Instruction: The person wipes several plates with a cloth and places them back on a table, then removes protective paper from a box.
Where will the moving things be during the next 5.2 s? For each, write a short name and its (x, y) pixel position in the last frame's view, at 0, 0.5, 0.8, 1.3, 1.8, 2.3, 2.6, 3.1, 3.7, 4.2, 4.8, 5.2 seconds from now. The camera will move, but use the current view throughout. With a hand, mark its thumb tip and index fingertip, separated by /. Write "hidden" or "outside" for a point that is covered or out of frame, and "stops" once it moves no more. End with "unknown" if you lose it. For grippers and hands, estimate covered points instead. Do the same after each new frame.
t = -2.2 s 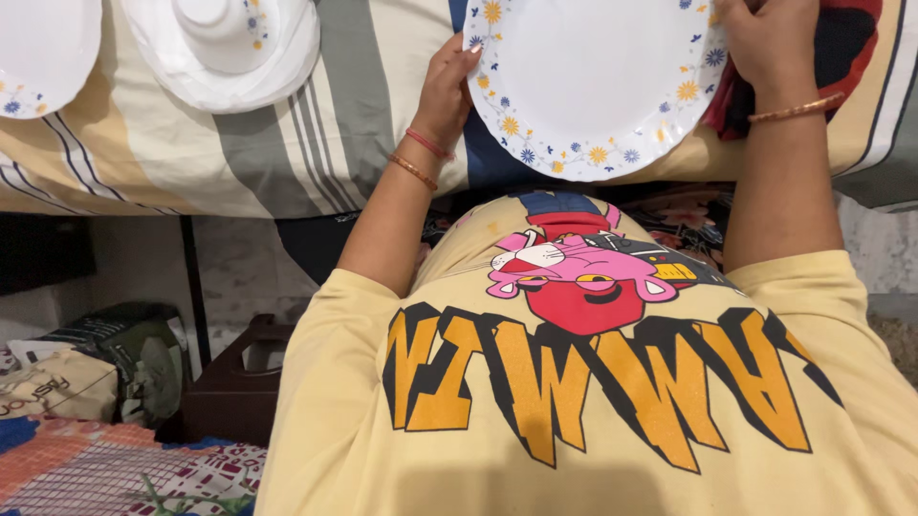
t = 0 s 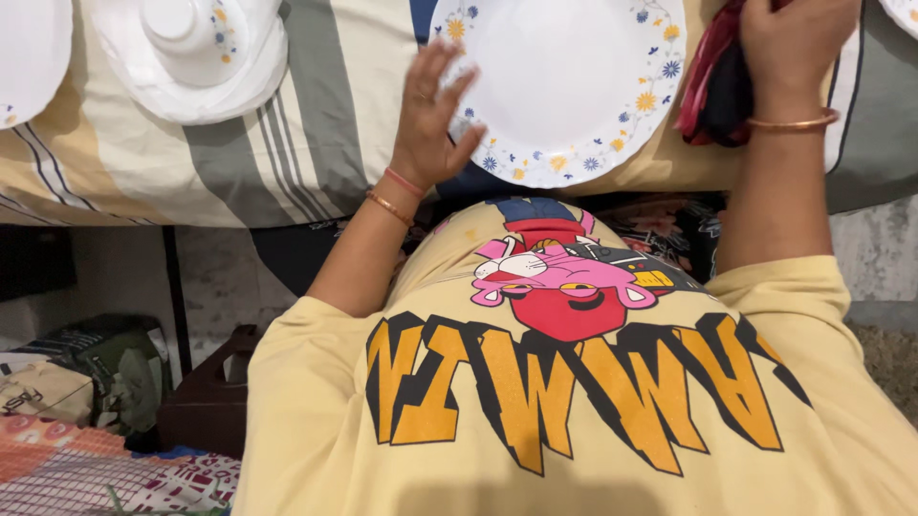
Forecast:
white floral-rimmed dinner plate: (556, 66) (559, 65) (563, 66) (555, 64) (620, 54) (577, 57) (588, 64) (577, 67) (582, 61) (586, 64) (592, 67) (587, 54)
red, black and pink cloth: (724, 79) (628, 145) (693, 191) (761, 121) (839, 66) (592, 92) (566, 76) (661, 70) (556, 126) (601, 74) (567, 57) (581, 145)
left hand: (484, 124)/(472, 74) (499, 174)/(492, 127) (502, 174)/(495, 126) (519, 171)/(537, 132) (532, 159)/(548, 129) (470, 39)/(480, 23) (438, 41)/(476, 28) (461, 40)/(488, 50) (461, 42)/(476, 27) (466, 44)/(482, 27) (460, 45)/(486, 35) (418, 47)/(485, 27)
right hand: (764, 5)/outside (619, 151)/(605, 127) (677, 167)/(660, 146) (768, 103)/(769, 71) (844, 56)/(853, 15) (567, 135)/(555, 82) (488, 89)/(472, 39) (634, 10)/outside (568, 122)/(544, 90) (601, 83)/(603, 8) (539, 46)/outside (575, 184)/(541, 184)

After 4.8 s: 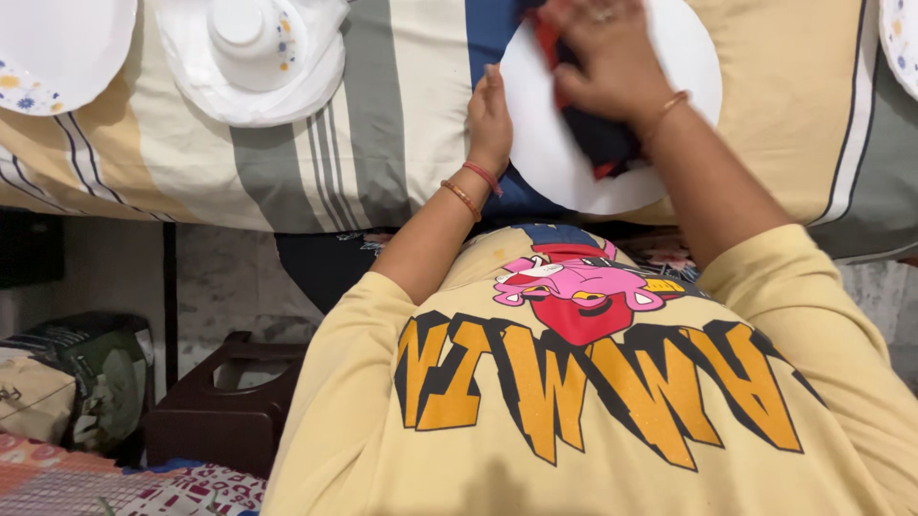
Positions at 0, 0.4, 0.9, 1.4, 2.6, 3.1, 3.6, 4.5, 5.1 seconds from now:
white floral-rimmed dinner plate: (610, 100) (606, 88) (612, 92) (605, 92) (607, 88) (602, 82) (645, 55) (911, 21) outside
red, black and pink cloth: (591, 89) (599, 169) (661, 94) (560, 94) (620, 180) (712, 137) outside stops
left hand: (490, 72)/(513, 65) (451, 71)/(513, 57) (484, 62)/(509, 57) (467, 69)/(504, 61) (492, 62)/(502, 49) (490, 59)/(501, 48) (557, 95)/(536, 65) (696, 148)/(755, 153) (626, 151)/(660, 116)
right hand: (566, 77)/(558, 18) (593, 205)/(561, 202) (659, 106)/(636, 72) (523, 95)/(508, 80) (621, 208)/(607, 211) (713, 130)/(707, 129) outside (865, 172)/(872, 128) outside

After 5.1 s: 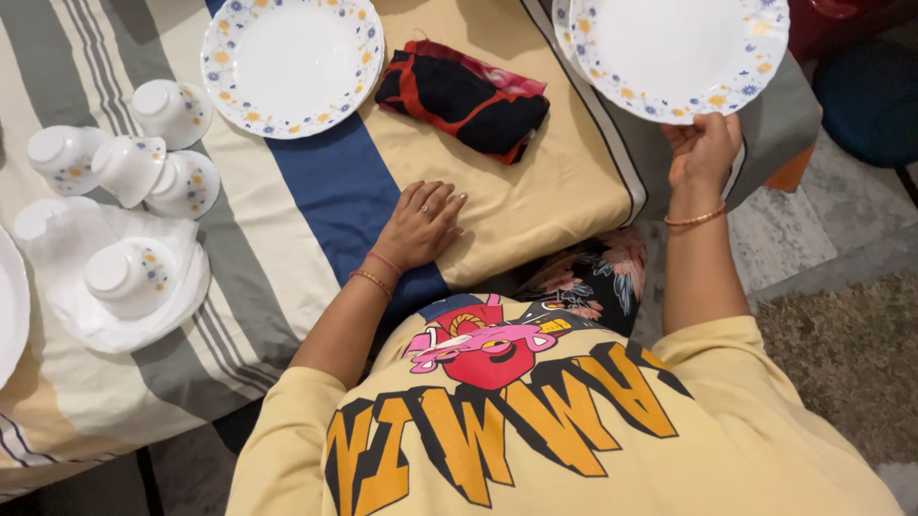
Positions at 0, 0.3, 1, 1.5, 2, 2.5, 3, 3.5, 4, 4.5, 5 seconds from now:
white floral-rimmed dinner plate: (678, 29) (678, 9) (663, 8) (655, 22) (624, 27) stops
red, black and pink cloth: (465, 100) (465, 100) (465, 100) (465, 100) (465, 100) (390, 168) (419, 156) (422, 149) (455, 157) (413, 78) (422, 153)
left hand: (458, 229)/(464, 195) (456, 229)/(462, 196) (456, 230)/(461, 196) (454, 228)/(460, 196) (451, 222)/(452, 195) (386, 179)/(392, 169) (411, 187)/(385, 160) (417, 191)/(399, 168) (369, 180)/(381, 172) (322, 139)/(306, 124) (371, 205)/(376, 186)
right hand: (702, 114)/(704, 91) (699, 92)/(701, 82) (691, 84)/(688, 71) (681, 96)/(682, 109) (559, 112)/(572, 106) (453, 216)/(452, 195) (499, 130)/(502, 131) (481, 159)/(483, 129) (542, 104)/(550, 90) (509, 49)/(506, 37) (538, 120)/(548, 101)

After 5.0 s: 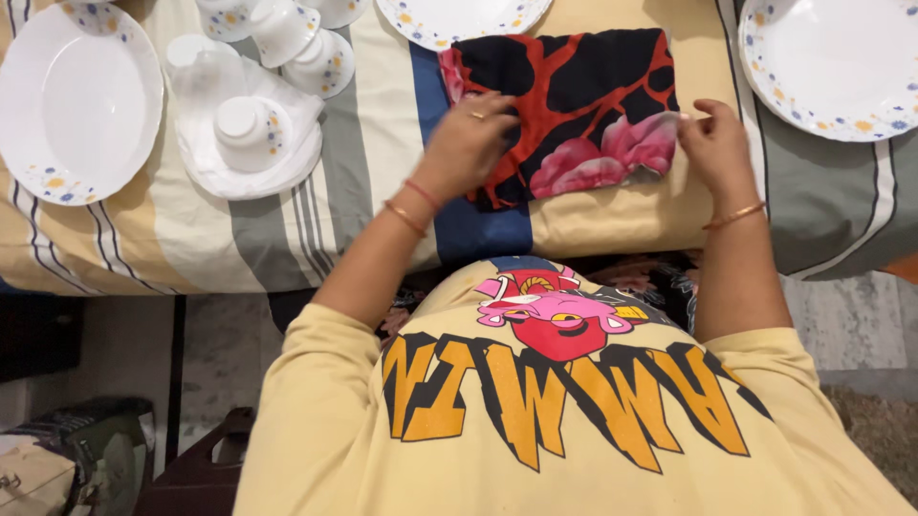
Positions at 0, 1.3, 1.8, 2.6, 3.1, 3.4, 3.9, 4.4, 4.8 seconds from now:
red, black and pink cloth: (562, 115) (507, 120) (480, 119) (545, 100) (622, 123) (618, 131) stops
white floral-rimmed dinner plate: (462, 9) (462, 9) (462, 9) (462, 9) (462, 9) outside outside outside outside
left hand: (498, 149)/(511, 131) (477, 131)/(465, 123) (470, 126)/(474, 117) (548, 154)/(546, 121) (436, 53)/(415, 46) (424, 16)/(408, 34) (420, 26)/(416, 40) (408, 8)/(409, 16) outside/(396, 2)
right hand: (684, 123)/(702, 108) (550, 127)/(550, 108) (473, 162)/(471, 139) (544, 128)/(534, 110) (595, 139)/(606, 93) (588, 147)/(592, 95) (582, 146)/(597, 98) stops

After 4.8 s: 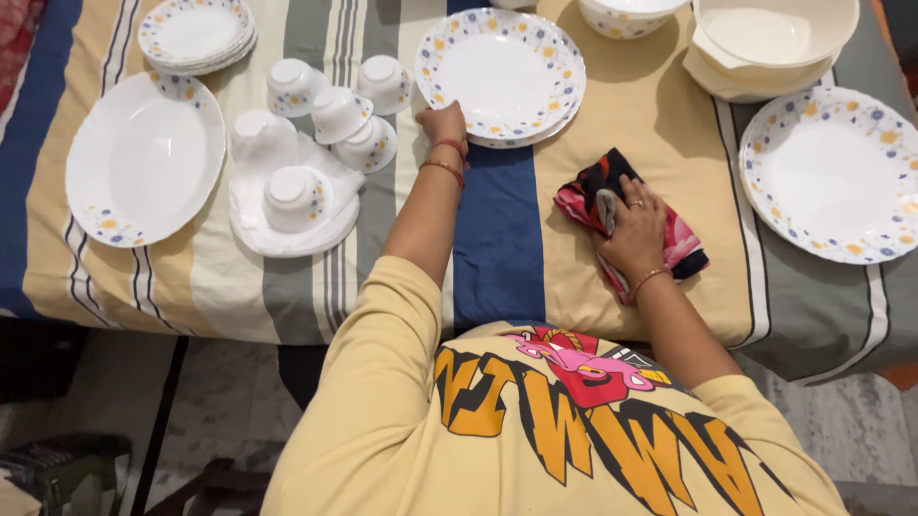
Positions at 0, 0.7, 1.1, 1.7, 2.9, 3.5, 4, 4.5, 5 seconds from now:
white floral-rimmed dinner plate: (499, 73) (494, 79) (470, 13) outside outside outside outside stops
left hand: (453, 98)/(435, 106) (431, 86)/(429, 91) (410, 25)/(409, 32) outside outside stops
right hand: (594, 233)/(607, 193) (607, 203)/(604, 174) stops

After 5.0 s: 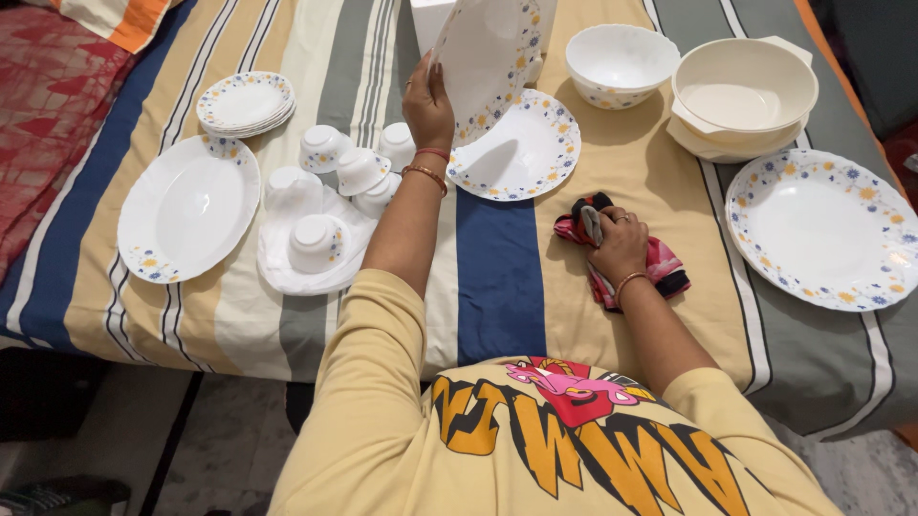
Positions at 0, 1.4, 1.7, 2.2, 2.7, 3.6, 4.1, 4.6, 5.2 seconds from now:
red, black and pink cloth: (620, 251) (558, 299) (549, 268) (625, 307) (553, 271) (572, 346) (628, 345) (568, 290) (631, 283)
white floral-rimmed dinner plate: (488, 52) (567, 289) (567, 297) (568, 297) (571, 292) (569, 284) (571, 284) (572, 286) (574, 292)
left hand: (438, 68)/(433, 50) (478, 256)/(492, 259) (487, 264)/(497, 278) (490, 269)/(497, 270) (487, 258)/(499, 272) (489, 261)/(499, 263) (491, 260)/(501, 262) (488, 259)/(502, 264) (497, 267)/(502, 268)
right hand: (595, 242)/(593, 219) (528, 352)/(514, 308) (513, 295)/(509, 259) (582, 327)/(596, 288) (517, 304)/(514, 266) (561, 387)/(533, 348) (645, 348)/(619, 333) (529, 326)/(524, 274) (585, 275)/(602, 240)

